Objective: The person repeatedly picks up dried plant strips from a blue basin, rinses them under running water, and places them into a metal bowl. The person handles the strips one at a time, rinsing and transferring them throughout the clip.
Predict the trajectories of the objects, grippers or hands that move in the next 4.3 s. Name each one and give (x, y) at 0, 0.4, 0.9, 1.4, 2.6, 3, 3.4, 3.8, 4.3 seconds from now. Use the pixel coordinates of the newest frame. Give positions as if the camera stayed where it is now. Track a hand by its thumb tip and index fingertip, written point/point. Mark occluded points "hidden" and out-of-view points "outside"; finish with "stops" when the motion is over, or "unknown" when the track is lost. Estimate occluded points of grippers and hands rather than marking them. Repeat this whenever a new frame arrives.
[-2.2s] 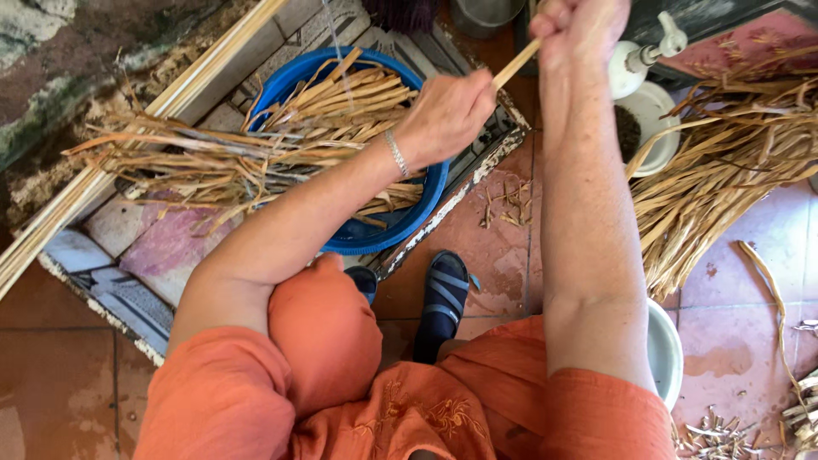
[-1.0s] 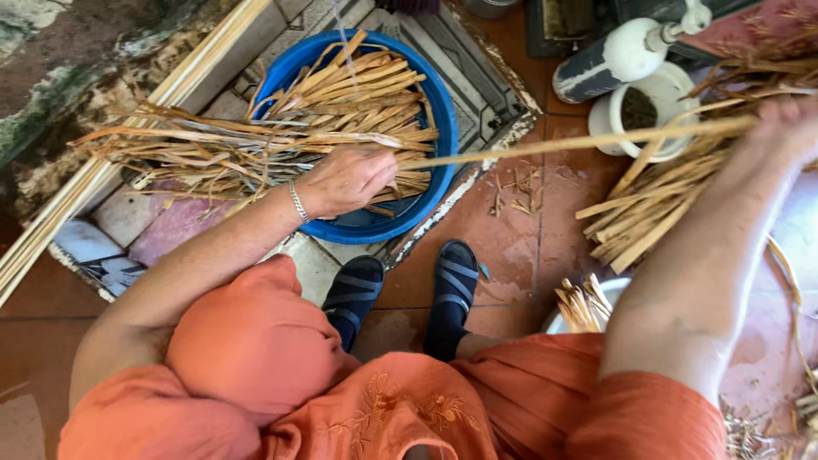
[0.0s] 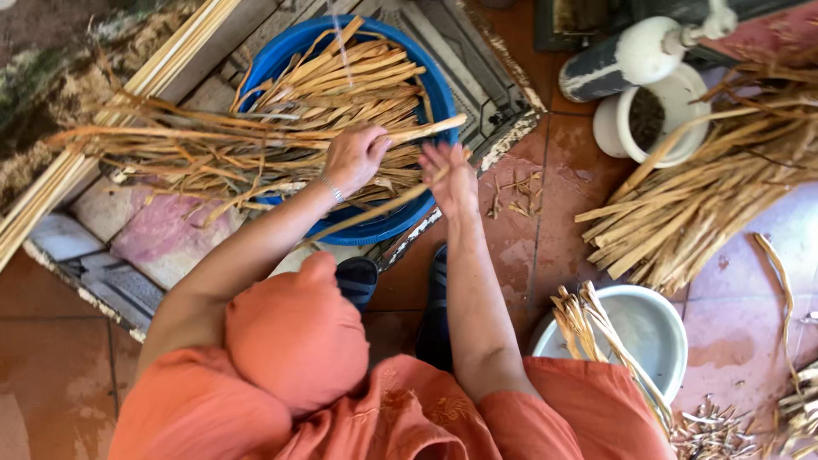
first bunch of dried plant strips: (383, 207) (423, 152) (485, 121) (477, 136) (529, 148) (488, 158) (445, 159) (412, 199) (445, 146)
left hand: (387, 143)/(383, 142) (438, 128)/(436, 128) (494, 129)/(469, 137) (482, 159)/(460, 161) (436, 195)/(421, 191) (353, 195)/(342, 202) (346, 145)/(351, 132) (363, 134)/(358, 137) (460, 109)/(455, 105)
right hand: (461, 147)/(443, 145) (464, 106)/(454, 90) (503, 93)/(489, 91) (535, 85)/(529, 84) (653, 128)/(653, 114) (642, 127)/(631, 120) (533, 99)/(525, 111) (461, 123)/(444, 127) (479, 83)/(463, 71)

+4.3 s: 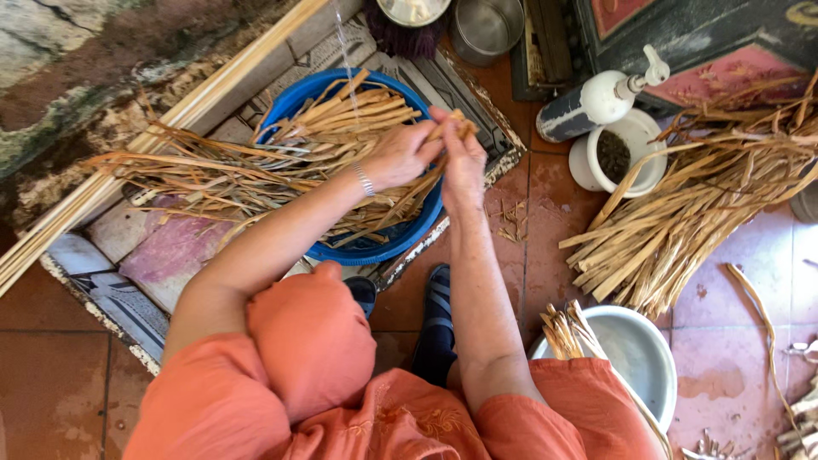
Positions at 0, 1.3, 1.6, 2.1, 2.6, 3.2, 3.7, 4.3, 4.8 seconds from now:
first bunch of dried plant strips: (428, 176) (488, 177) (494, 193) (450, 213) (434, 220) (414, 201) (446, 160) (502, 186) (502, 190)
left hand: (439, 147)/(436, 145) (437, 209)/(429, 203) (405, 213)/(397, 215) (351, 191)/(349, 195) (375, 150)/(376, 155) (426, 147)/(420, 146) (441, 165)/(439, 182) (420, 218)/(413, 235) (354, 233)/(349, 240)
right hand: (452, 127)/(440, 119) (591, 158)/(588, 153) (634, 186)/(626, 182) (524, 150)/(514, 156) (472, 148)/(464, 151) (441, 119)/(425, 121) (489, 118)/(477, 118) (615, 152)/(611, 152) (613, 152)/(606, 145)

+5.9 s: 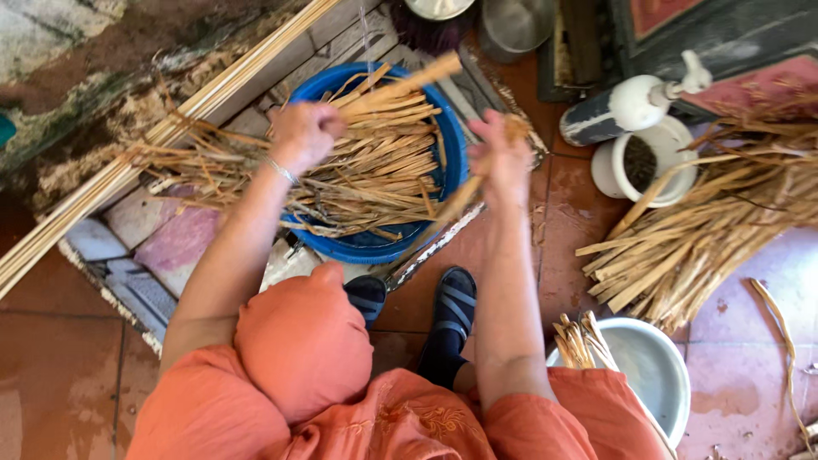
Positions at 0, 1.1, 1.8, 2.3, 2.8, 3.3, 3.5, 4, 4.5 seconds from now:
first bunch of dried plant strips: (460, 202) (483, 132) (505, 180) (520, 191) (518, 188) (450, 194) (430, 208) (428, 211) (438, 168)
large loose heap of wet plant strips: (332, 160) (332, 160) (332, 160) (332, 160) (332, 160) (323, 168) (322, 176) (322, 187) (328, 178)
left hand: (331, 128)/(338, 128) (477, 137)/(469, 156) (474, 199)/(466, 219) (443, 230)/(433, 242) (364, 226)/(366, 216) (343, 246)/(349, 193) (333, 239)/(344, 200) (322, 228)/(326, 220) (339, 214)/(337, 159)
right hand: (497, 119)/(493, 114) (513, 97)/(498, 98) (606, 140)/(595, 133) (636, 168)/(631, 161) (658, 159)/(638, 146) (407, 184)/(405, 166) (384, 219)/(373, 197) (381, 239)/(375, 227) (390, 185)/(373, 166)

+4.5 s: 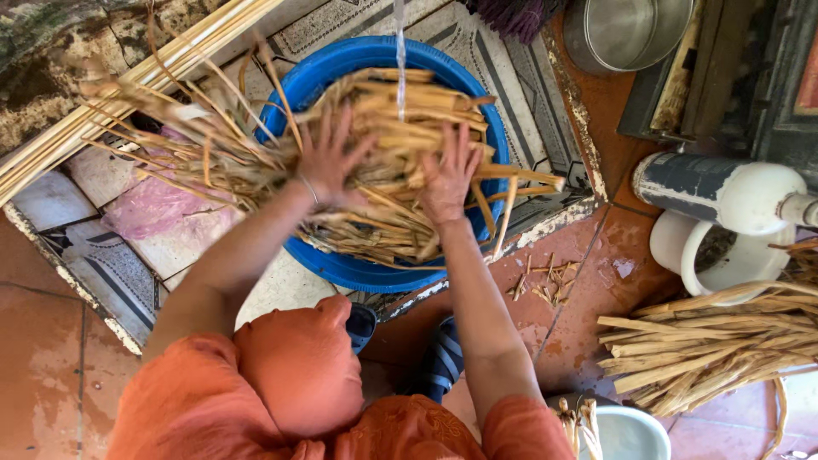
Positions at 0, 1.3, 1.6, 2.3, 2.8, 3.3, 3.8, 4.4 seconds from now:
first bunch of dried plant strips: (498, 175) (647, 144) (638, 219) outside hidden hidden hidden hidden
second bunch of dried plant strips: hidden hidden hidden hidden hidden hidden (465, 160) (563, 231)
large loose heap of wet plant strips: (358, 164) (358, 131) stops
small bundle of pale trimmed strips: (579, 432) (579, 432) (579, 432) (579, 432) outside outside outside outside
left hand: (363, 205)/(372, 133) (480, 196)/(479, 179) (468, 195)/(456, 169) (631, 388)/(679, 383) (512, 272)/(530, 251) (401, 184)/(407, 171) (444, 188)/(444, 182) (593, 218)/(582, 239)

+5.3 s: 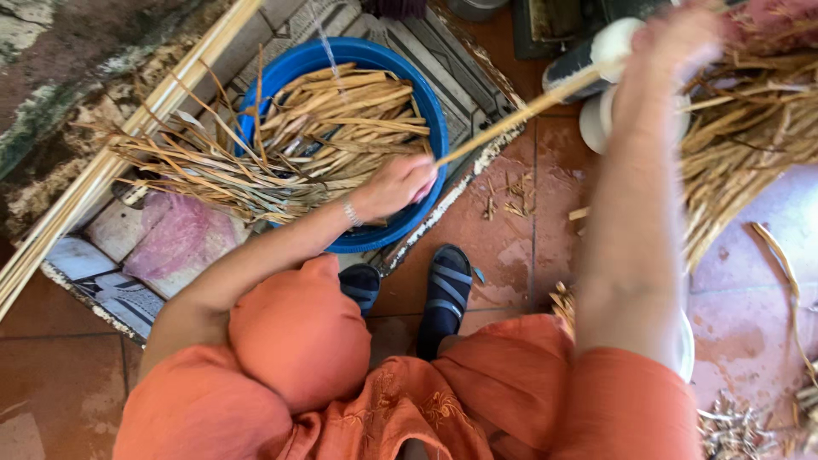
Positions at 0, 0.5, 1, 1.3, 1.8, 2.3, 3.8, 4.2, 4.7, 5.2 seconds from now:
second bunch of dried plant strips: (527, 112) (531, 129) (488, 165) (470, 122) (503, 108) (534, 105) (514, 152) (491, 136) (474, 123) (474, 109)
left hand: (435, 162)/(425, 183) (354, 148)/(363, 137) (391, 117)/(391, 121) (441, 109)/(445, 110) (512, 62)/(507, 81) (493, 129)/(486, 151) (409, 107)/(416, 115) (470, 58)/(471, 78) (494, 47)/(489, 81) (492, 76)/(494, 98)
right hand: outside/(670, 0) (634, 70)/(605, 70) (498, 95)/(481, 103) (468, 54)/(456, 56) (568, 0)/(541, 10) (644, 13)/(622, 9) (509, 44)/(493, 58) (479, 36)/(461, 35) (513, 7)/(493, 19) (535, 5)/(514, 14)

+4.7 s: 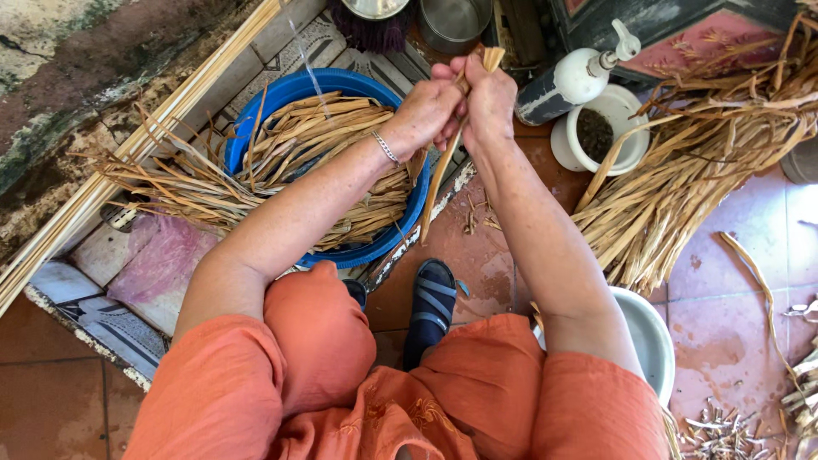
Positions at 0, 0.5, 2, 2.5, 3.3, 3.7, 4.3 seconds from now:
second bunch of dried plant strips: (449, 153) (448, 141) (515, 167) (476, 176) (446, 163) (447, 146) (497, 138)
left hand: (462, 86)/(459, 116) (462, 111)/(465, 131) (335, 228)/(335, 228) (361, 188)/(360, 174) (419, 133)/(425, 134) (443, 108)/(445, 131) (462, 166)/(461, 186)
right hand: (477, 52)/(460, 62) (497, 50)/(479, 58) (576, 107)/(554, 107) (510, 122)/(492, 119) (434, 96)/(428, 94) (468, 66)/(449, 75) (565, 72)/(557, 67)

